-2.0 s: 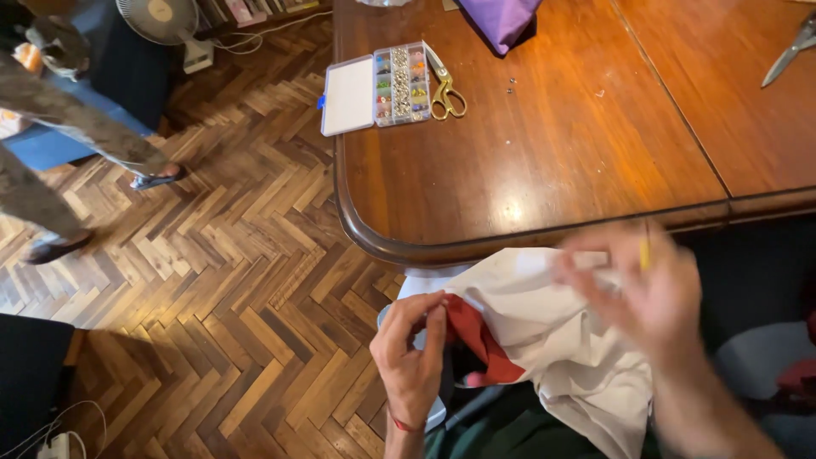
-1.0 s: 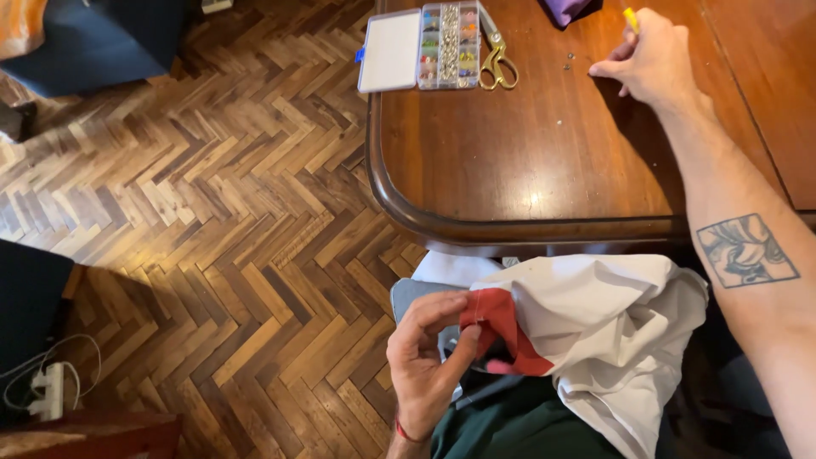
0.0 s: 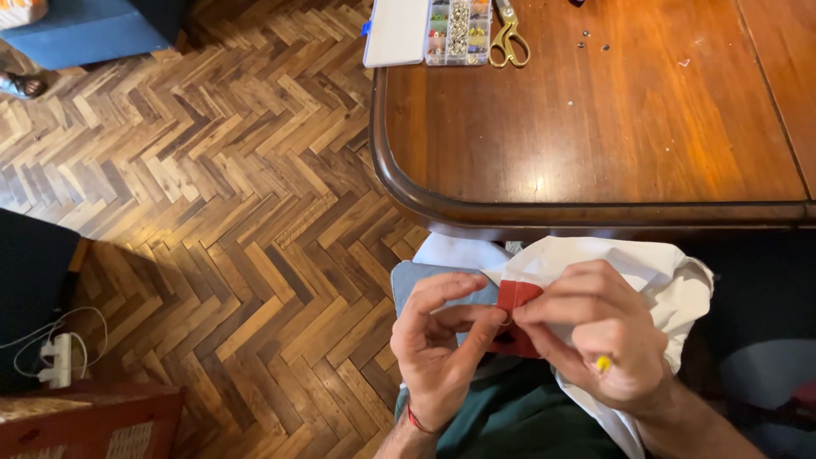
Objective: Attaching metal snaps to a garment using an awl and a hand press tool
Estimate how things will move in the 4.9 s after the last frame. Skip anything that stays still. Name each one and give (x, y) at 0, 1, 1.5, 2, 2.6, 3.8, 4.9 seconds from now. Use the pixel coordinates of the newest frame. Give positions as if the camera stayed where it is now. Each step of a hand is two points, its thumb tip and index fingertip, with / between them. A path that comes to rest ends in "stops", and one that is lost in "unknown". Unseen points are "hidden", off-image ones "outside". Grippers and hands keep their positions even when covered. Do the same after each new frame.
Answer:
white, red and grey garment: (561, 300) (553, 326) (566, 317) (579, 309) (583, 303) (591, 297) (591, 316)
yellow-handled awl: (603, 363) (772, 265) (663, 255) (657, 335) (586, 399) (682, 416) (702, 74)
small metal snap piece: hidden (546, 362) (533, 318) (538, 344) (544, 381) (576, 361) hidden
left hand: (497, 316)/(471, 287) (513, 367)/(516, 363) (537, 352)/(526, 341) (537, 373)/(531, 368) (532, 377)/(521, 377) (567, 363)/(554, 352) (548, 338)/(522, 333)
right hand: (527, 320)/(590, 344) (668, 300)/(718, 298) (587, 284)/(640, 281) (653, 340)/(623, 345) (587, 405)/(574, 404) (569, 382)/(639, 397) (645, 119)/(680, 118)

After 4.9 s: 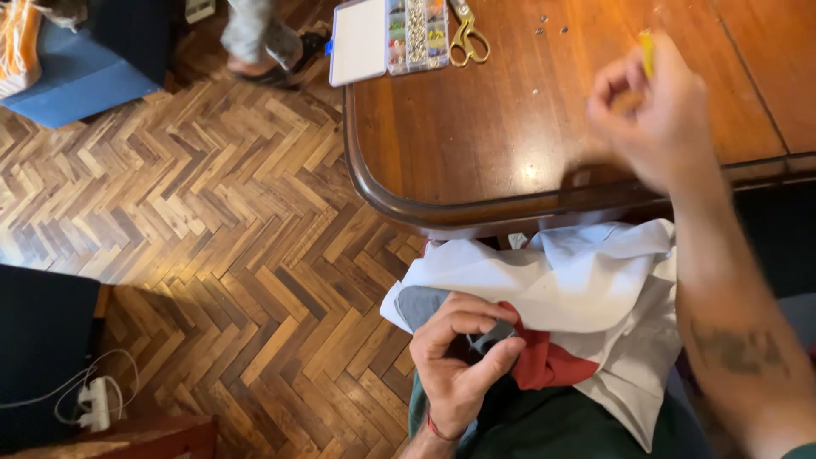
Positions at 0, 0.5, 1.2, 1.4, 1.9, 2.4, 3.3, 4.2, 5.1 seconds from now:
white, red and grey garment: (561, 312) (566, 313) (539, 296) (526, 316) (516, 316) (529, 316) (552, 312) (541, 302) (547, 300)
yellow-handled awl: (648, 54) outside (618, 313) (639, 285) (587, 238) (652, 211) (525, 277) (574, 395) (581, 397)
left hand: (522, 339)/(498, 337) (513, 337)/(503, 334) (502, 324)/(500, 322) (500, 327)/(498, 325) (521, 345)/(510, 332) (495, 335)/(502, 335) (486, 362)/(485, 363) (494, 367)/(499, 376) (497, 363)/(502, 379)
right hand: (601, 104)/(633, 99) (580, 26)/outside (518, 327)/(590, 324) (545, 317)/(609, 311) (535, 301)/(575, 280) (576, 254)/(625, 247) (499, 308)/(503, 288) (560, 402)/(564, 404) (568, 402)/(592, 410)

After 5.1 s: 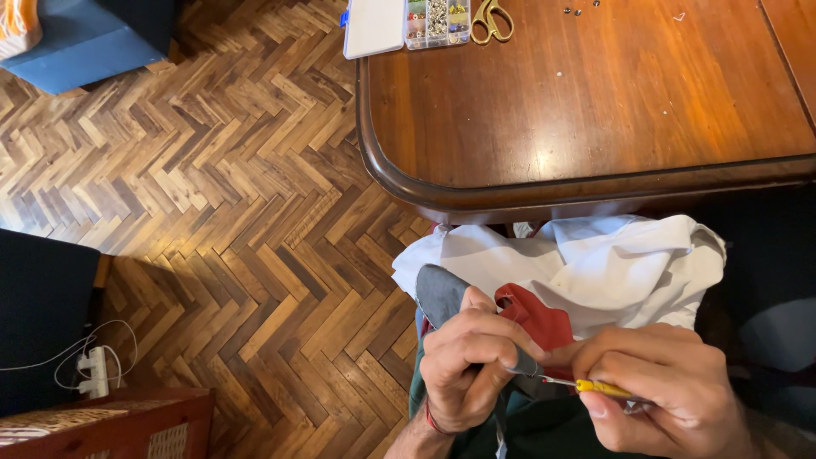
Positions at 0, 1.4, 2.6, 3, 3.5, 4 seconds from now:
yellow-handled awl: (595, 388) (597, 386) (577, 374) (561, 368) (564, 380) (572, 389)
left hand: (511, 349)/(514, 366) (521, 354)/(525, 359) (523, 349)/(518, 352) (515, 348)/(515, 351) (518, 359)/(526, 363) (530, 370)/(534, 373)
right hand: (583, 392)/(604, 401) (583, 393)/(595, 398) (574, 387)/(560, 374) (573, 381)/(554, 382) (585, 384)/(577, 402) (591, 401)/(571, 397)

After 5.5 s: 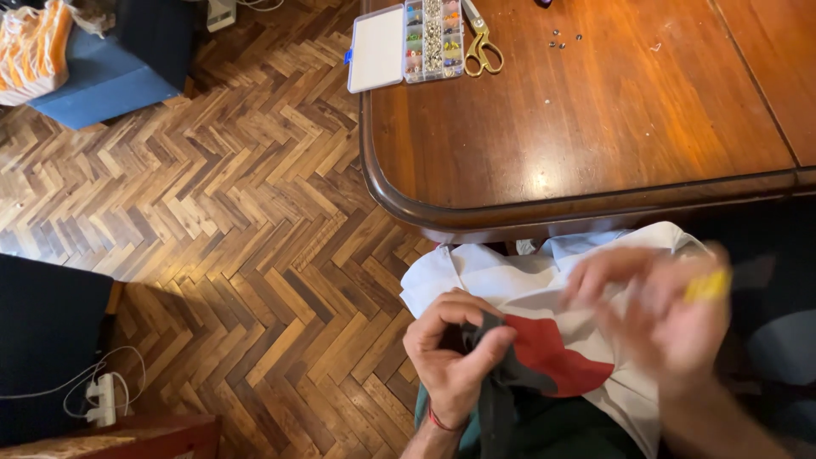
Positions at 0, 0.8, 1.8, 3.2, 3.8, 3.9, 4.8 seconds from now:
white, red and grey garment: (548, 319) (563, 307) (606, 289) (531, 273) (539, 320) (529, 324) (542, 320)
yellow-handled awl: (705, 287) outside (645, 36) hidden (619, 221) (620, 207) (550, 274)
left hand: (505, 324)/(485, 326) (618, 394)/(603, 379) (616, 363)/(605, 353) (475, 300)/(483, 313) (507, 366)/(504, 357) (497, 365)/(498, 359) (514, 365)/(509, 367)
right hand: (650, 282)/(649, 307) (589, 42)/(633, 10) (628, 45)/(673, 28) unknown

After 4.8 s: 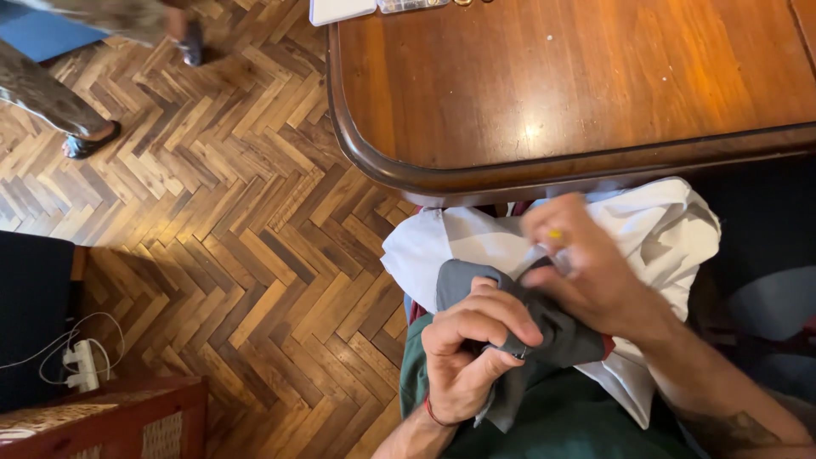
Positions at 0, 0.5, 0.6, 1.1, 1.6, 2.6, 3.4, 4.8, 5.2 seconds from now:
white, red and grey garment: (548, 293) (553, 275) (551, 277) (552, 277) (557, 279) (558, 278) (558, 283) (576, 292) (576, 292)
yellow-handled awl: (556, 238) (583, 396) (584, 393) (588, 398) (590, 398) (696, 447) (725, 379) hidden hidden
small metal snap piece: (522, 353) (523, 383) (523, 384) (526, 386) (528, 384) (565, 379) hidden hidden hidden
left hand: (519, 352)/(511, 351) (509, 372)/(506, 375) (509, 373)/(508, 378) (511, 373)/(511, 380) (514, 375)/(518, 379) (542, 369)/(550, 371) (508, 340)/(497, 327) (552, 350)/(537, 345) (518, 328)/(517, 325)
right hand: (534, 270)/(554, 259) (580, 406)/(561, 397) (572, 400)/(565, 394) (569, 400)/(573, 395) (568, 396)/(576, 392) (570, 385)/(655, 411) (598, 371)/(671, 368) outside outside

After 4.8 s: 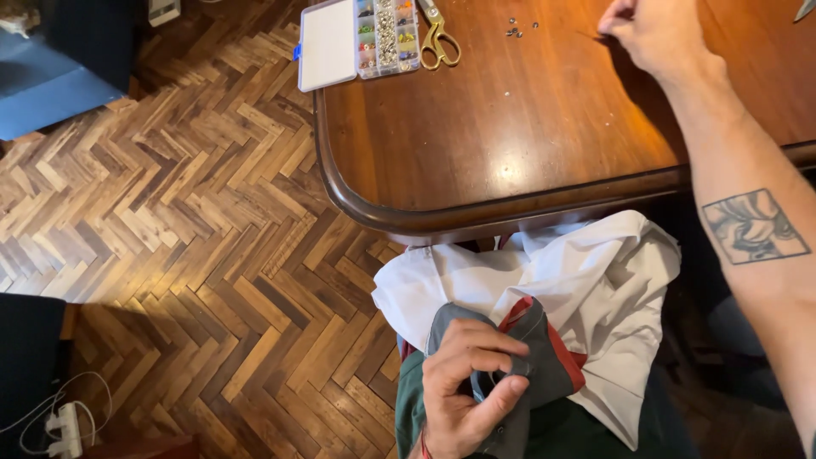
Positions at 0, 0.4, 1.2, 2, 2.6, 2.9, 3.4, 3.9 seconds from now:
white, red and grey garment: (542, 319) (544, 319) (532, 325) (529, 336) (507, 348) (500, 341) (508, 335) (511, 319)
yellow-handled awl: hidden hidden outside (610, 1) (508, 264) (546, 248) (484, 262) (506, 406)
small metal snap piece: hidden hidden hidden (587, 29) (550, 36) stops
left hand: (524, 374)/(512, 371) (494, 356)/(495, 354) (490, 363)/(482, 360) (477, 395)/(449, 320) (465, 374)/(428, 326) (476, 371)/(468, 348) (448, 381)/(447, 370) (437, 396)/(442, 389)
right hand: (602, 25)/(596, 27) (697, 21)/(683, 50) (588, 73)/(644, 20) (586, 50)/(609, 22) (498, 357)/(519, 297) (505, 316)/(539, 283) (455, 325)/(479, 297) (504, 427)/(494, 397)

